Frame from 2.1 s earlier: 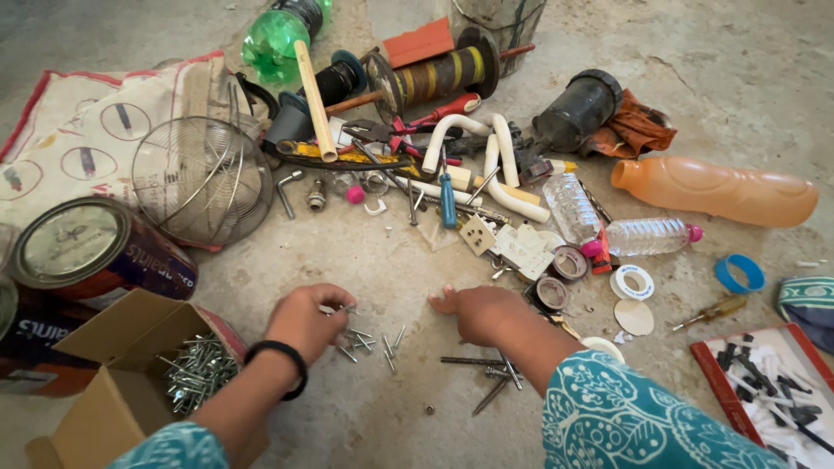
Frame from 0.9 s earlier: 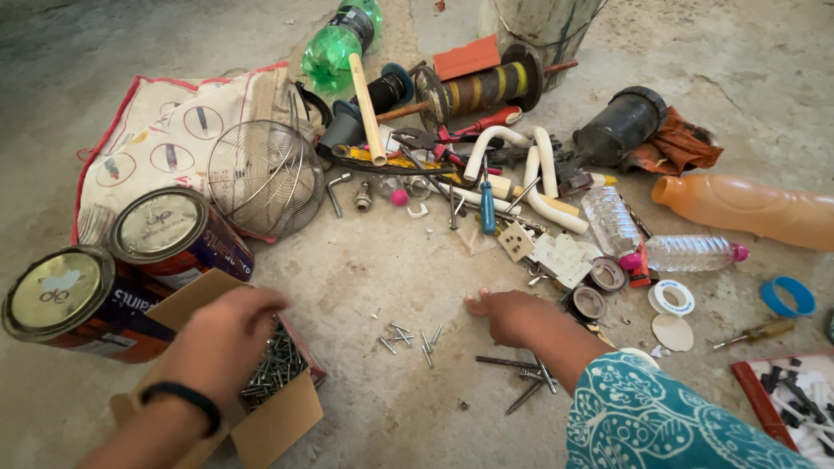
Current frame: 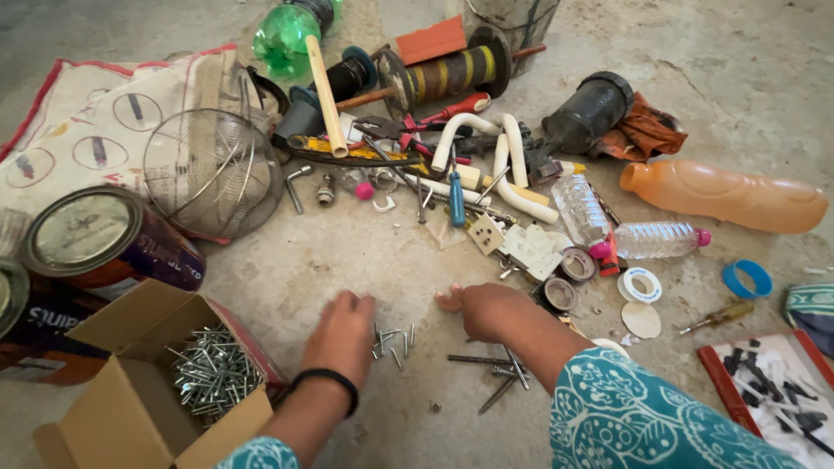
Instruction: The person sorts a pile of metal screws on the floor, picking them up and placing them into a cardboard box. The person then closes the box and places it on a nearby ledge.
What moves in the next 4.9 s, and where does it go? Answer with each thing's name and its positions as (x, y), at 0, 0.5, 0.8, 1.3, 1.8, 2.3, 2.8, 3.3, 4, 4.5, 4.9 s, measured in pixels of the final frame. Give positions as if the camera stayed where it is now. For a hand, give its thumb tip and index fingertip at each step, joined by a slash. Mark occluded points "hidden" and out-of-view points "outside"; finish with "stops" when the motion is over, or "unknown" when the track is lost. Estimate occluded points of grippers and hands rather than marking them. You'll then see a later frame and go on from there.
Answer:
handful of silver screws: (391, 343) (400, 337) (382, 364) (376, 337) (375, 342) (375, 347) (409, 313) (418, 315) (415, 313) (423, 329) (384, 331)
left hand: (360, 326)/(368, 310) (384, 347)/(401, 329) (381, 347)/(389, 346) (378, 379)/(390, 352) (374, 374)/(379, 372) (367, 352)/(377, 346) (400, 320)/(405, 313) (397, 294)/(406, 290) (258, 322)/(264, 314) (293, 339)/(301, 330) (378, 342)/(374, 327)
right hand: (480, 326)/(436, 296) (472, 317)/(425, 298) (472, 320)/(426, 299) (469, 317)/(423, 300) (470, 324)/(423, 301) (478, 330)/(430, 303) (422, 295)/(399, 315) (418, 288)/(401, 297) (420, 287)/(401, 291) (426, 331)/(405, 309) (390, 342)/(366, 315)

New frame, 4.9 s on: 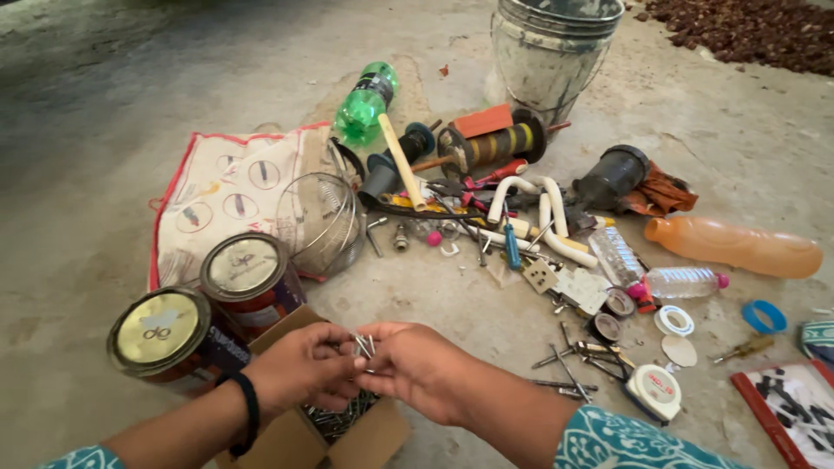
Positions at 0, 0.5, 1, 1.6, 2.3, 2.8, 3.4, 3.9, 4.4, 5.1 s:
red cardboard screw box: (326, 406) (326, 406) (326, 406) (330, 398) (357, 379) (350, 366) (356, 357) (353, 376) (365, 370) (362, 352)
left hand: (361, 362)/(358, 349) (337, 352)/(343, 347) (333, 357)/(337, 347) (306, 339)/(302, 325) (331, 353)/(334, 336) (319, 331)/(321, 311) (349, 317)/(348, 290) (361, 358)/(372, 320) (375, 356)/(384, 306) (340, 310)/(311, 272)
right hand: (373, 361)/(350, 337) (380, 371)/(363, 347) (385, 354)/(380, 340) (385, 394)/(395, 389) (414, 410)/(414, 364) (371, 357)/(392, 336) (380, 353)/(382, 334) (396, 364)/(391, 360) (385, 363)/(403, 322) (379, 345)/(413, 327)

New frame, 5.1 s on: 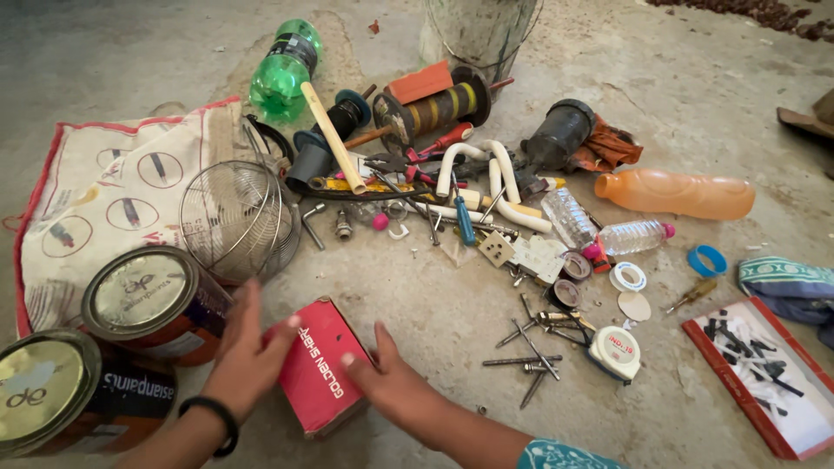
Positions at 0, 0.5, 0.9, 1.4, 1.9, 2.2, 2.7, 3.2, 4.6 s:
red cardboard screw box: (322, 369) (330, 359) (365, 255) outside outside outside hidden hidden hidden
left hand: (290, 323)/(250, 283) (301, 313)/(316, 320) (352, 220)/(342, 197) outside outside unknown
right hand: (341, 356)/(377, 327) (362, 342)/(356, 337) (411, 226)/(411, 243) outside/(372, 7) outside unknown

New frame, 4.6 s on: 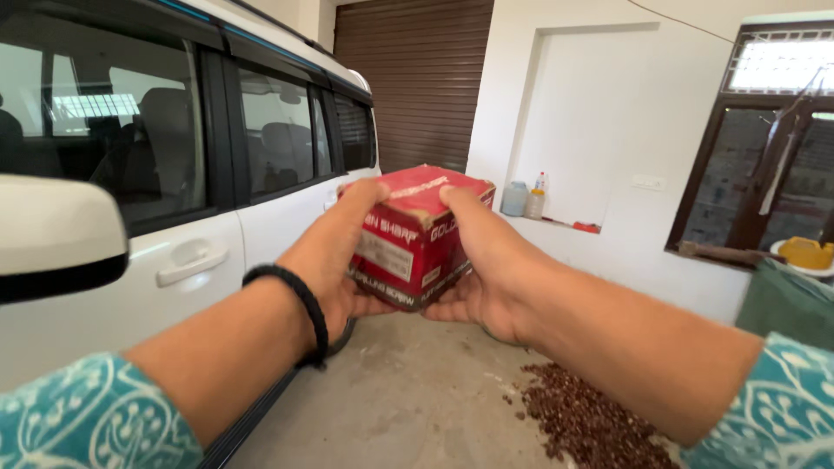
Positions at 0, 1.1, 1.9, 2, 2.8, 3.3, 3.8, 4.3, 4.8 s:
red cardboard screw box: (417, 237) (483, 120) (512, 109) (515, 109) (552, 135) (567, 140) (578, 135) (579, 148) (576, 186)
left hand: (387, 177)/(408, 212) (459, 89)/(471, 114) (495, 88)/(503, 113) (499, 88)/(507, 115) (537, 119)/(541, 141) (553, 131)/(560, 148) (564, 126)/(570, 138) (566, 138)/(566, 150) (564, 175)/(564, 187)
right hand: (444, 185)/(418, 229) (534, 102)/(516, 132) (551, 104)/(541, 128) (554, 103)/(543, 127) (584, 129)/(573, 149) (603, 133)/(595, 154) (614, 128)/(604, 147) (606, 135)/(598, 148) (605, 178)/(601, 186)

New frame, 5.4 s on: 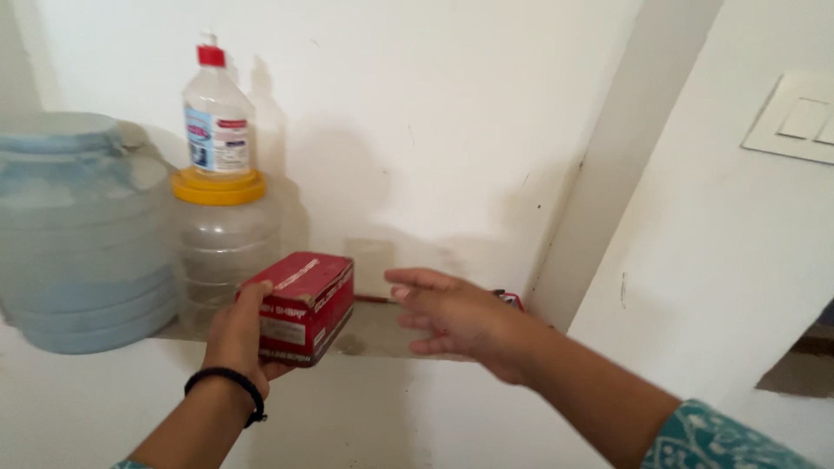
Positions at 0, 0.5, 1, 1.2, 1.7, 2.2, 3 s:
red cardboard screw box: (300, 307) (281, 321) (286, 327) (283, 328) (289, 331) (279, 326) (301, 310)
left hand: (266, 282)/(273, 293) (262, 309)/(227, 326) (311, 345)/(279, 306) (312, 347)/(280, 308) (289, 354)/(284, 321) (262, 341)/(272, 316) (352, 123)/(375, 139)
right hand: (394, 287)/(390, 280) (377, 336)/(370, 314) (367, 343)/(366, 333) (373, 344)/(372, 337) (385, 345)/(382, 336) (408, 333)/(404, 325) (493, 257)/(466, 216)

